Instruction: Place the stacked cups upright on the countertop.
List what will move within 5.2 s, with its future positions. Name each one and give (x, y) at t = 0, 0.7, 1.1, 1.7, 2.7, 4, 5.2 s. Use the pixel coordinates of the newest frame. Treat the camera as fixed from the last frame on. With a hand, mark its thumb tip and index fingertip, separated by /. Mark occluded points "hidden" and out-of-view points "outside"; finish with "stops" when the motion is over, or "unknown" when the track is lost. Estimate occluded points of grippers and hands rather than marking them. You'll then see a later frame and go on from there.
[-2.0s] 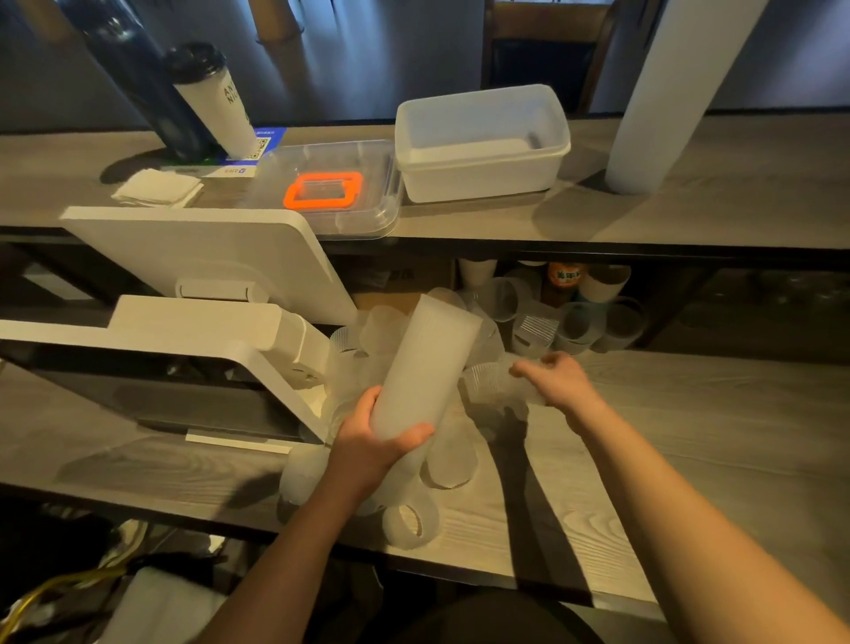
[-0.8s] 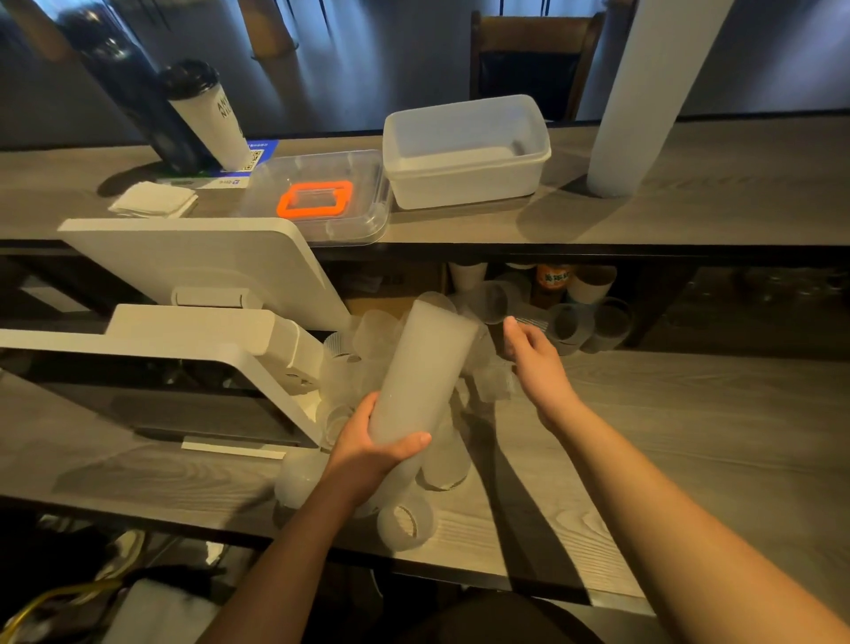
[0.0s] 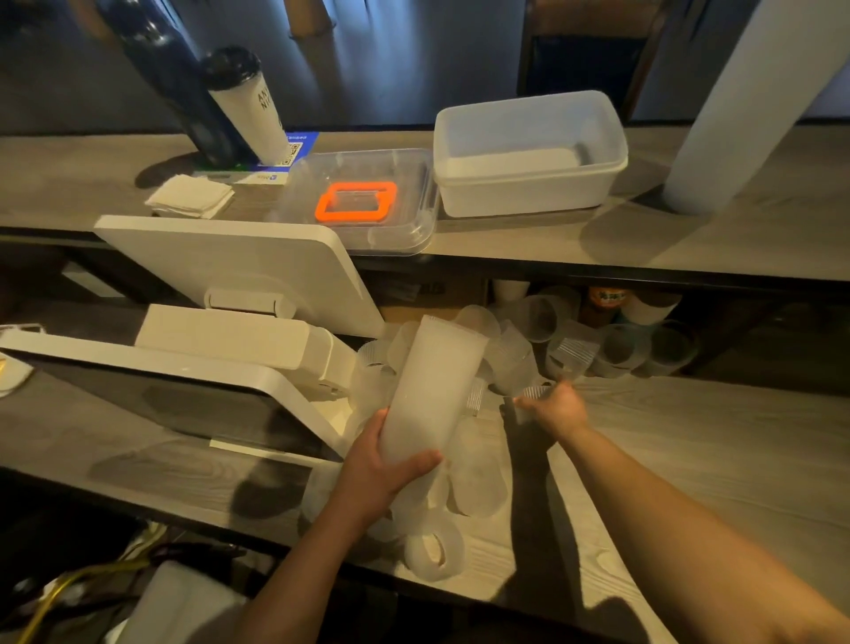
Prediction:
stack of translucent plastic cups: (430, 398) (474, 394) (491, 413) (484, 444) (363, 468) (375, 540) (313, 527)
translucent plastic cup: (533, 401) (700, 365) hidden hidden hidden hidden hidden
translucent plastic cup: (477, 486) (477, 486) (477, 486) (477, 486) (484, 483) (452, 486) hidden
left hand: (438, 450)/(402, 407) (483, 456)/(443, 396) (492, 483)/(454, 405) (476, 525)/(443, 441) (354, 552)/(341, 473) (349, 619)/(339, 522) (293, 616)/(299, 517)
right hand: (512, 401)/(549, 387) (590, 331)/(586, 321) (602, 329)/(593, 309) (548, 379)/(525, 351) (470, 487)/(501, 454) (423, 502)/(441, 445) (386, 507)/(454, 471)

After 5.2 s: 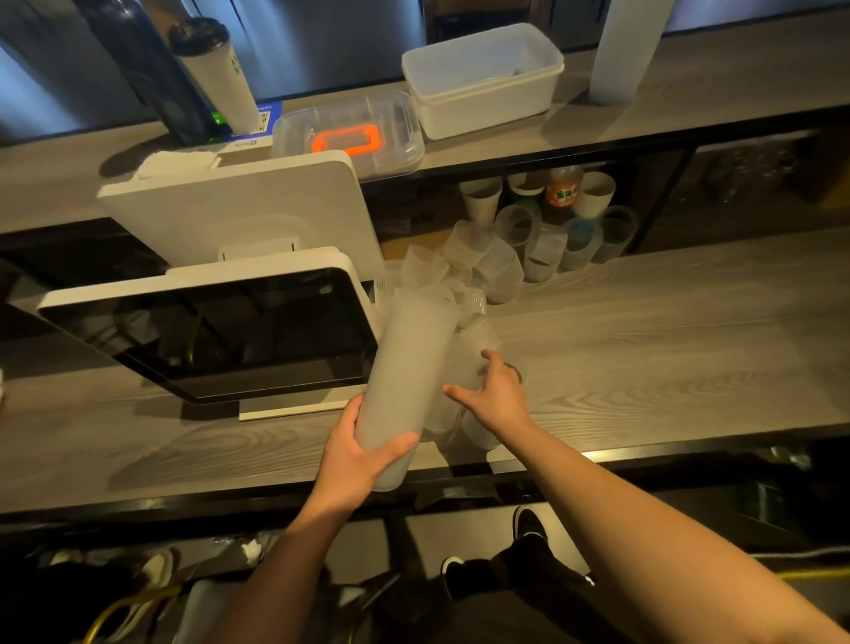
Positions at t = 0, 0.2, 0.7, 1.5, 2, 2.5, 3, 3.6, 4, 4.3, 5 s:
stack of translucent plastic cups: (405, 382) (398, 389) (427, 388) (418, 387) (412, 394) (414, 389) (441, 393) (434, 388) (414, 390) (409, 393) (434, 380)
translucent plastic cup: (478, 348) (479, 353) (496, 296) hidden hidden hidden hidden hidden hidden hidden hidden
translucent plastic cup: (481, 428) (481, 428) (481, 428) (481, 428) (487, 419) (508, 374) (500, 304) hidden hidden hidden hidden
translucent plastic cup: hidden hidden hidden hidden hidden (485, 428) (485, 428) (485, 428) (485, 428) (477, 428) (516, 279)
left hand: (417, 438)/(384, 390) (410, 443)/(380, 400) (428, 452)/(392, 395) (427, 444)/(389, 395) (427, 450)/(385, 400) (424, 446)/(384, 398) (438, 457)/(405, 395) (432, 453)/(395, 397) (421, 451)/(387, 401) (416, 457)/(381, 410) (434, 444)/(401, 388)
right hand: (443, 385)/(486, 351) (462, 374)/(498, 345) (498, 297)/(506, 269) (491, 321)/(503, 314) (468, 420)/(510, 400) (506, 361)/(528, 346) (506, 302)/(515, 267) (482, 303)/(474, 286) (474, 425)/(505, 385) (474, 454)/(490, 397) (525, 273)/(525, 261)

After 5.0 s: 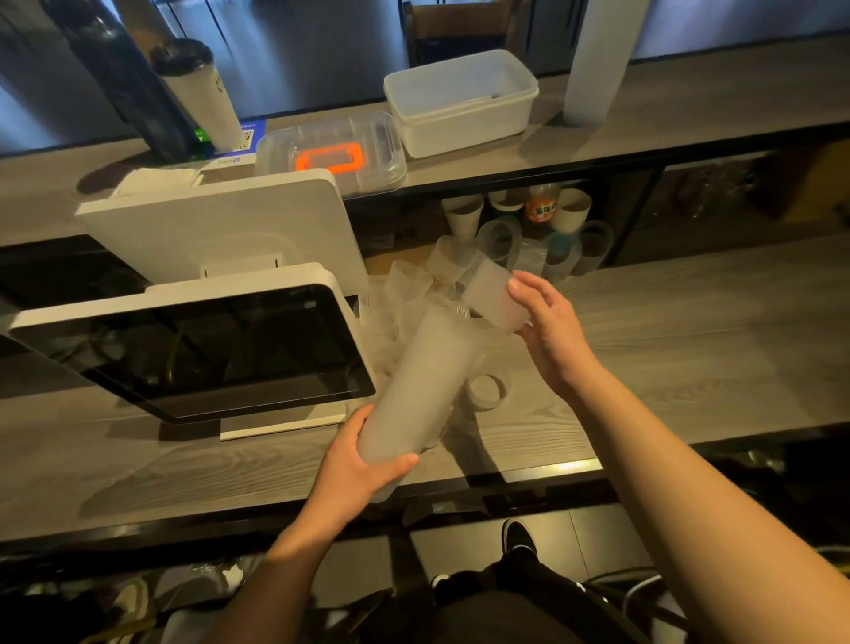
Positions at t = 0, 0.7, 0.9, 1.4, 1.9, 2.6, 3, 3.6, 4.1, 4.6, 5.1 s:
stack of translucent plastic cups: (418, 394) (411, 378) (409, 383) (413, 353) (417, 337) (440, 333) (441, 320) (416, 329) (412, 328) (436, 329) (464, 335)
translucent plastic cup: (495, 295) (442, 306) hidden hidden hidden hidden hidden hidden hidden hidden hidden
translucent plastic cup: (483, 390) (483, 390) (483, 390) (483, 390) (491, 384) (487, 247) (469, 262) hidden hidden hidden hidden
translucent plastic cup: (468, 352) (468, 352) (468, 352) (468, 352) (468, 352) (468, 352) (468, 352) (468, 352) (477, 366) (521, 287) (526, 231)
left hand: (419, 458)/(386, 403) (412, 444)/(376, 394) (411, 446)/(375, 398) (431, 396)/(395, 378) (434, 383)/(396, 365) (449, 384)/(408, 353) (448, 384)/(404, 352) (431, 378)/(390, 361) (428, 374)/(388, 358) (445, 380)/(405, 355) (466, 394)/(424, 354)
right hand: (505, 287)/(506, 276) (446, 306)/(444, 295) (443, 309)/(435, 305) (476, 374)/(501, 343) (488, 391)/(494, 356) (501, 213)/(485, 219) (482, 236)/(465, 241) (471, 360)/(477, 340) (479, 391)/(480, 356) (524, 280)/(521, 283) (528, 229)/(514, 219)

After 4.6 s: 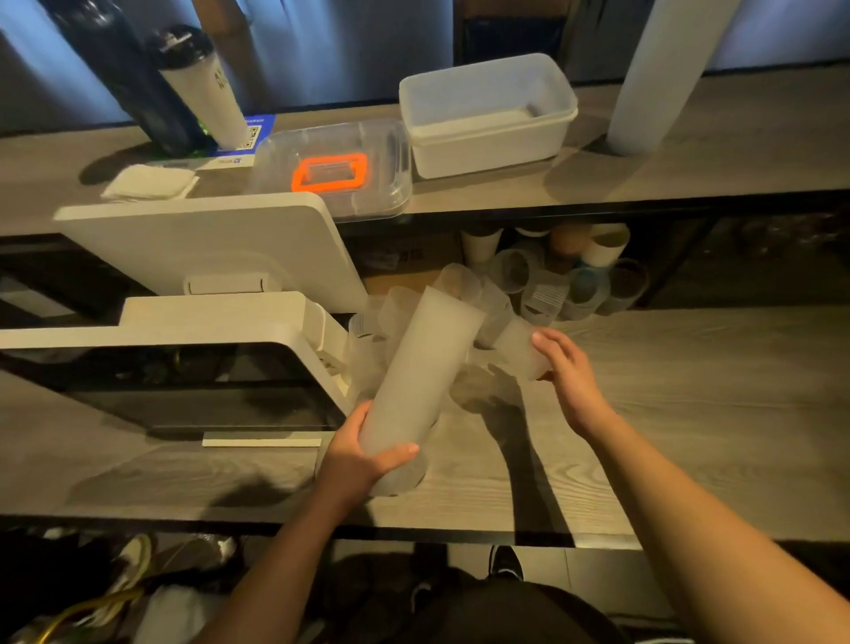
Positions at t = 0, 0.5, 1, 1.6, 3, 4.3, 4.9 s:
stack of translucent plastic cups: (420, 382) (451, 392) (455, 393) (470, 337) (475, 339) (500, 359) (424, 370)
translucent plastic cup: (522, 348) (545, 314) hidden hidden hidden hidden hidden
translucent plastic cup: (543, 296) (543, 296) (543, 296) (543, 296) (582, 298) hidden hidden
left hand: (417, 449)/(384, 404) (440, 465)/(405, 406) (451, 466)/(415, 408) (489, 392)/(448, 358) (500, 391)/(451, 364) (505, 434)/(455, 382) (471, 423)/(416, 395)
right hand: (528, 336)/(527, 333) (530, 297)/(521, 273) (515, 291)/(487, 298) (562, 303)/(580, 283) (597, 287)/(608, 277) (547, 268)/(525, 267) (484, 299)/(500, 274)

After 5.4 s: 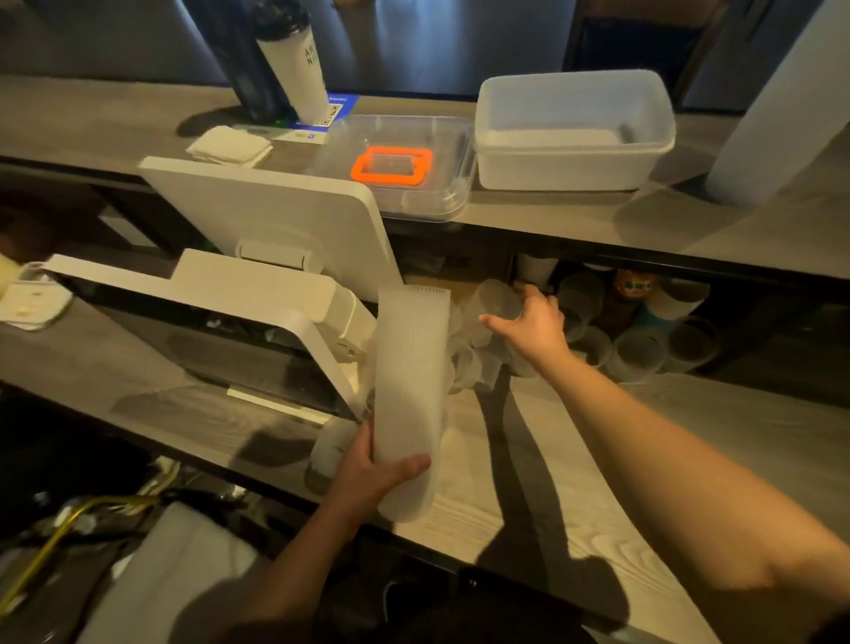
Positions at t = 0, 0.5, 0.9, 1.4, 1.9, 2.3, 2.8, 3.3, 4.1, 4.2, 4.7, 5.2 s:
stack of translucent plastic cups: (410, 396) (435, 397) (487, 409) (480, 405) (441, 381) (439, 378) (451, 367) (484, 374) (486, 381) (487, 381) (478, 375) (448, 358)
translucent plastic cup: (493, 311) (545, 305) (577, 318) hidden hidden hidden hidden hidden hidden hidden hidden hidden
translucent plastic cup: (530, 339) (530, 339) (530, 339) (530, 339) (530, 339) (520, 326) (547, 317) (566, 344) (581, 288) (572, 288) hidden hidden
left hand: (436, 463)/(393, 412) (448, 464)/(401, 407) (468, 485)/(437, 410) (470, 479)/(435, 406) (459, 446)/(419, 401) (461, 440)/(414, 397) (462, 425)/(424, 388) (490, 440)/(455, 392) (467, 451)/(443, 387) (465, 451)/(442, 387) (471, 448)/(441, 394) (457, 423)/(424, 381)
right hand: (481, 312)/(518, 283) (556, 289)/(560, 282) (580, 299)/(589, 268) (543, 317)/(540, 296) (527, 336)/(565, 315) (512, 343)/(542, 307) (547, 325)/(584, 297) (572, 353)/(574, 340) (588, 282)/(599, 252) (577, 285)/(588, 253) (576, 293)/(566, 289) (514, 349)/(559, 327)

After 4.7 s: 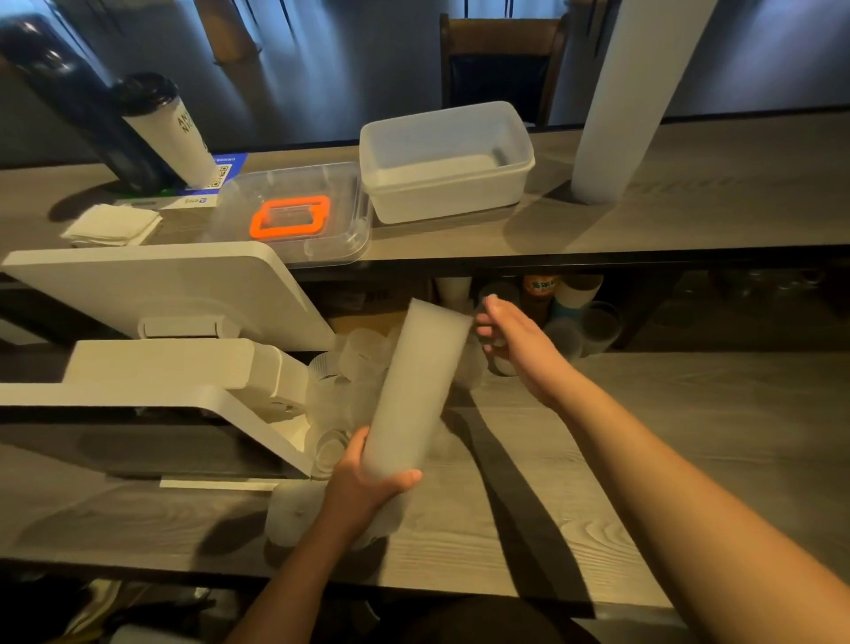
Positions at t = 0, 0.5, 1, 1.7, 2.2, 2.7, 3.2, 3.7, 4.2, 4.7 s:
stack of translucent plastic cups: (414, 402) (384, 392) (367, 398) (427, 413) (435, 414) (386, 401) (375, 396) (373, 393) (420, 402) (445, 411)
translucent plastic cup: (469, 367) (469, 367) (463, 366) (502, 299) (470, 333) hidden hidden hidden hidden hidden
translucent plastic cup: hidden hidden hidden (470, 388) (470, 388) (470, 388) (463, 378) (472, 385) (514, 340) (532, 324)
left hand: (420, 477)/(384, 429) (402, 455)/(367, 420) (386, 449)/(346, 419) (432, 495)/(390, 435) (438, 498)/(395, 436) (415, 469)/(385, 436) (406, 458)/(374, 427) (403, 457)/(371, 422) (433, 481)/(395, 426) (438, 499)/(404, 435)
right hand: (485, 305)/(479, 302) (449, 367)/(486, 336) (451, 372)/(479, 344) (507, 288)/(510, 268) (475, 322)/(466, 305) (473, 363)/(493, 347) (461, 408)/(479, 350) (466, 393)/(487, 360) (522, 330)/(521, 313) (537, 309)/(536, 283)

